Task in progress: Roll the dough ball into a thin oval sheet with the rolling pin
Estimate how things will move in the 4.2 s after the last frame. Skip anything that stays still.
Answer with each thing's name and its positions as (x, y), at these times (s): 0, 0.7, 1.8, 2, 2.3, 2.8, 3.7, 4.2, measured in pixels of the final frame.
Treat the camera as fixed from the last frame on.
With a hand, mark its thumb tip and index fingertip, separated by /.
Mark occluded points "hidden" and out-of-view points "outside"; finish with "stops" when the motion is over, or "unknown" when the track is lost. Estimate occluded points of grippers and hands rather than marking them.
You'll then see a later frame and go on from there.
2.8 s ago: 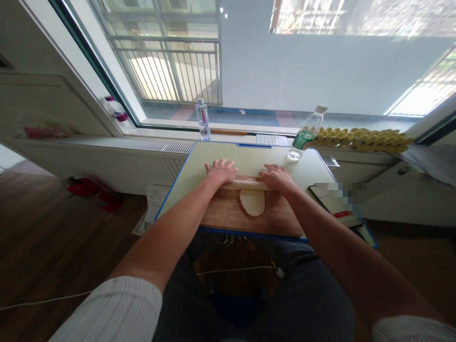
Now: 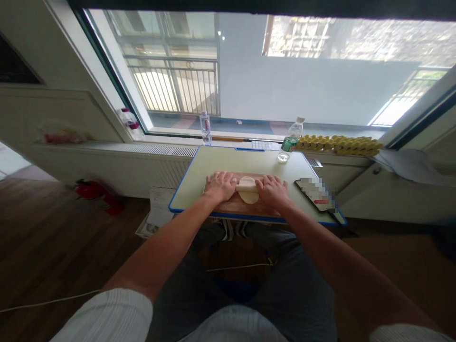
wooden rolling pin: (246, 185) (245, 178) (246, 186) (245, 191) (245, 187) (244, 175) (245, 192) (245, 178)
left hand: (236, 178)/(233, 176) (236, 168)/(234, 165) (235, 179)/(232, 176) (233, 187)/(230, 178) (235, 180)/(232, 174) (235, 165)/(233, 163) (236, 194)/(231, 180) (241, 168)/(236, 164)
right hand: (256, 183)/(257, 180) (253, 168)/(259, 167) (258, 182)/(261, 178) (258, 190)/(265, 181) (257, 182)/(262, 177) (253, 165)/(258, 164) (255, 195)/(264, 183) (251, 167)/(258, 165)

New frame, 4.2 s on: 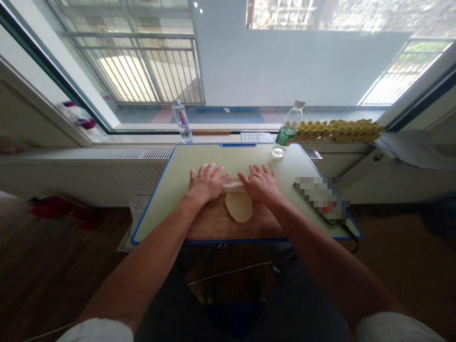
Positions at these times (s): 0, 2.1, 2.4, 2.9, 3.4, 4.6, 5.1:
left hand: (228, 174)/(222, 168) (227, 164)/(226, 162) (227, 174)/(226, 170) (227, 183)/(224, 177) (228, 166)/(227, 164) (229, 168)/(228, 165) (227, 184)/(227, 176)
right hand: (240, 173)/(249, 167) (240, 165)/(245, 162) (239, 173)/(246, 170) (242, 181)/(248, 177) (242, 168)/(245, 165) (244, 168)/(247, 165) (242, 184)/(247, 185)

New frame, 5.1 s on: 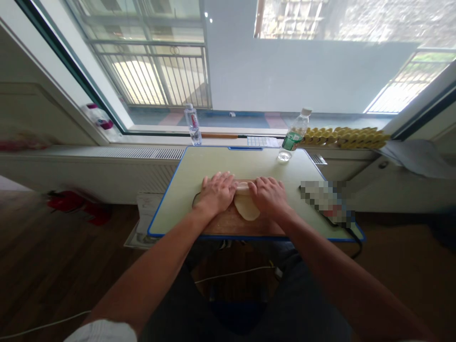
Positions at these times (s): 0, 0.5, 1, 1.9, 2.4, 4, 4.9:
left hand: (236, 184)/(235, 177) (236, 187)/(235, 178) (238, 173)/(235, 168) (236, 185)/(234, 177) (236, 180)/(234, 175) (233, 182)/(229, 177) (234, 175)/(231, 171)
right hand: (250, 184)/(254, 186) (250, 184)/(255, 177) (248, 172)/(255, 171) (250, 182)/(254, 178) (249, 180)/(253, 183) (251, 178)/(255, 173) unknown

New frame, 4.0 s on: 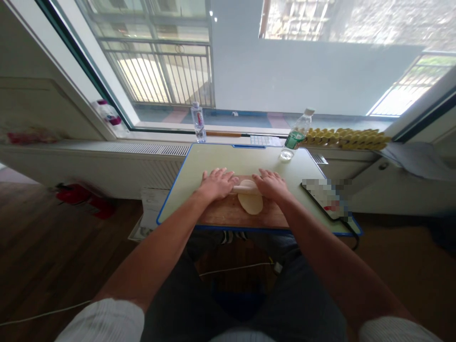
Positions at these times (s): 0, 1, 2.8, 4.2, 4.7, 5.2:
left hand: (238, 177)/(233, 172) (239, 171)/(235, 167) (239, 165)/(237, 167) (243, 176)/(237, 170) (243, 176)/(238, 174) (241, 183)/(234, 175)

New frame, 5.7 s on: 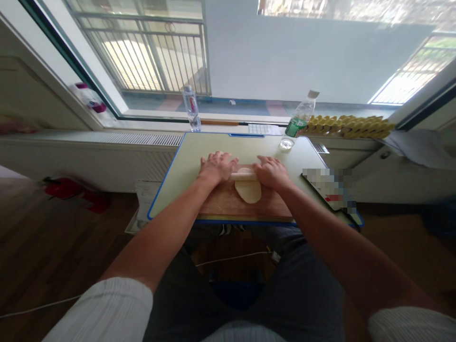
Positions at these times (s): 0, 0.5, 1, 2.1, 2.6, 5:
wooden rolling pin: (244, 175) (243, 170) (244, 178) (246, 189) (243, 179) (242, 180)
left hand: (237, 159)/(231, 157) (236, 150)/(230, 154) (238, 167)/(235, 165) (237, 181)/(233, 170) (236, 167)/(230, 160) (229, 166)/(227, 162)
right hand: (256, 164)/(257, 157) (251, 158)/(255, 155) (255, 170)/(256, 171) (256, 179)/(259, 174) (253, 161)/(261, 157) (255, 161)/(260, 158)

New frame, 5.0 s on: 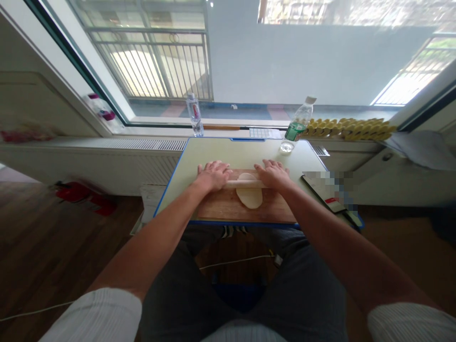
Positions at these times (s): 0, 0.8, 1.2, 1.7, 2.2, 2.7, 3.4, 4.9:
wooden rolling pin: (244, 182) (243, 184) (243, 178) (247, 194) (243, 181) stops
left hand: (231, 170)/(229, 165) (231, 172)/(229, 167) (230, 160)/(228, 160) (234, 189)/(230, 178) (232, 169)/(230, 164) (229, 161)/(227, 163) (231, 166)/(229, 166) (227, 171)/(226, 173)
right hand: (256, 164)/(260, 161) (258, 167)/(262, 162) (255, 157)/(260, 156) (262, 181)/(266, 173) unknown

